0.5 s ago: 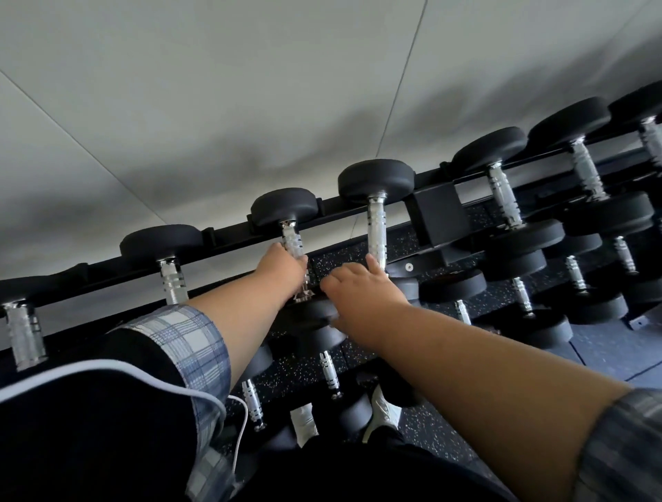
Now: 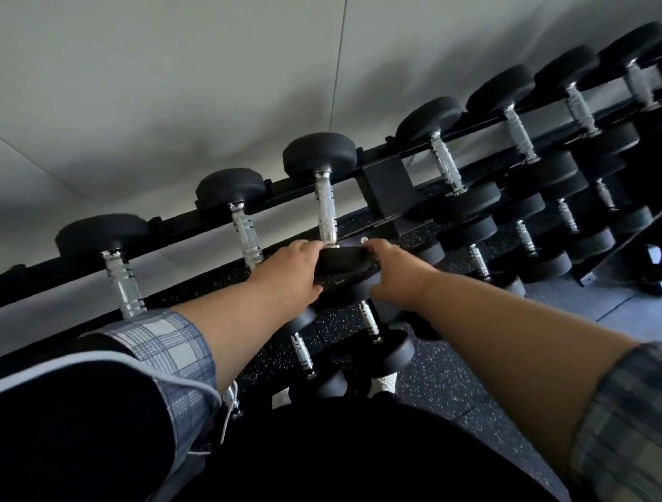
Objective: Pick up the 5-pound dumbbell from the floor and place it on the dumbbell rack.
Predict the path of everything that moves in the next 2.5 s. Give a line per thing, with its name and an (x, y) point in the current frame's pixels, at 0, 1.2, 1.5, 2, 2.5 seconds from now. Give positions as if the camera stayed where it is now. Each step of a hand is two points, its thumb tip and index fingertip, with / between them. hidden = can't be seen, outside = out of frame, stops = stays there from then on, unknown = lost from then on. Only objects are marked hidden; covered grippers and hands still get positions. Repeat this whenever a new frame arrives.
black dumbbell with chrome handle: (327, 210) (353, 196) (357, 195) (367, 188) (358, 196)
left hand: (324, 287)/(323, 243) (383, 250)/(381, 227) (386, 246)/(387, 223) (336, 285)/(309, 233) (267, 299)/(260, 284)
right hand: (372, 292)/(363, 247) (399, 245)/(390, 230) (402, 245)/(396, 228) (358, 272)/(334, 218) (299, 291)/(283, 273)

